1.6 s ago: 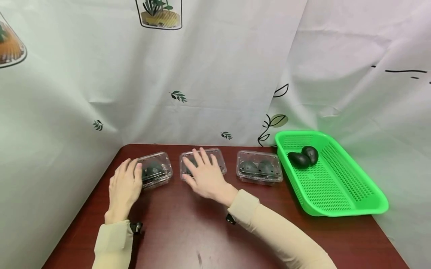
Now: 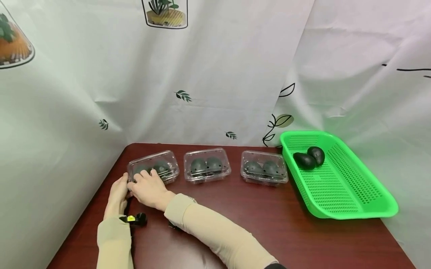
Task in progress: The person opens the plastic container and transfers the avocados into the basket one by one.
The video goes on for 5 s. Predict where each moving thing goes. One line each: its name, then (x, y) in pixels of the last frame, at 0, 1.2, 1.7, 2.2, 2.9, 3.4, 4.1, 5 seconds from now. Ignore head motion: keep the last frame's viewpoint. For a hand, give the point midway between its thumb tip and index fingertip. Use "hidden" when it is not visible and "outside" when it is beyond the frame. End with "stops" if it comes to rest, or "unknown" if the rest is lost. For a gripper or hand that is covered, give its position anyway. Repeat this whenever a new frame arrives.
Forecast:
right hand: (125, 192) (123, 186) (123, 186) (132, 188) (155, 181) (154, 175) (157, 155) (150, 134)

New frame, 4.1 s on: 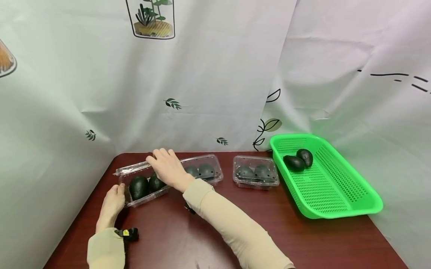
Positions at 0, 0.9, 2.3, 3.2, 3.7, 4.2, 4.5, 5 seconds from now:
dark green avocado: (139, 188) (139, 188) (139, 188) (136, 192) (135, 192) (134, 191) (142, 181) (175, 166)
right hand: (147, 163) (140, 143) (132, 170) (127, 196) (126, 196) (126, 193) (132, 183) (167, 168)

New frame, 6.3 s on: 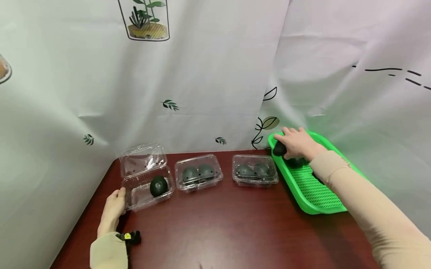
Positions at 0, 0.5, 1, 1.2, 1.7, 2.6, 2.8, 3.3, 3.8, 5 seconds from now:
dark green avocado: (281, 148) (301, 162) (304, 169) (302, 171) (300, 173) stops
right hand: (279, 148) (298, 162) (303, 169) (301, 171) (299, 173) (292, 164) (282, 156) (248, 146) (201, 155) (146, 191)

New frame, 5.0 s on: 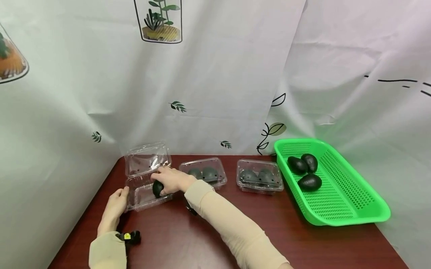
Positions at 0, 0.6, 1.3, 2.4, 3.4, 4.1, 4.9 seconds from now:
dark green avocado: (159, 188) (154, 188) (156, 188) (153, 188) (201, 157) (280, 138) (328, 161)
right hand: (150, 191) (143, 192) (148, 191) (146, 190) (193, 160) (277, 139) (326, 163)

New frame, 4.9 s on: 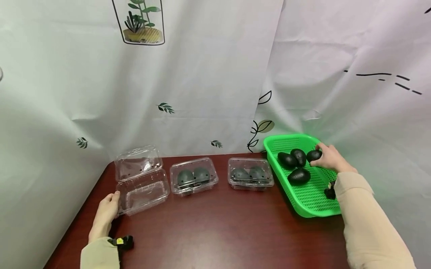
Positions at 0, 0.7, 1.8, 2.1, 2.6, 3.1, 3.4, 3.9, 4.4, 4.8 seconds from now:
clear plastic clamshell container: (141, 185) (140, 184) (140, 184) (139, 184) (134, 186) (128, 183) stops
dark green avocado: (315, 155) (317, 175) stops
left hand: (111, 200) (110, 199) (109, 199) (108, 200) (102, 201) (79, 198) (80, 185) (154, 176) (164, 175) (164, 178)
right hand: (313, 157) (316, 174) (301, 157) (279, 150) (251, 154) (220, 165) (207, 170) (186, 180) (178, 187) (174, 191)

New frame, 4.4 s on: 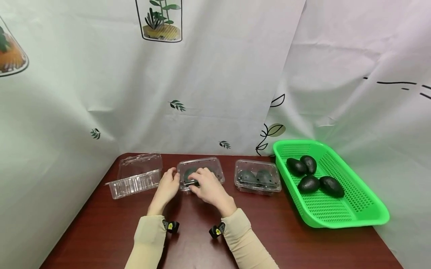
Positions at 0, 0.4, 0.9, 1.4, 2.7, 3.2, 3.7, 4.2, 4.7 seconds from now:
left hand: (172, 172) (172, 175) (174, 178) stops
right hand: (185, 185) (181, 189) (180, 192) (181, 191) (183, 187) (182, 185) (193, 186) (210, 181) (209, 177)

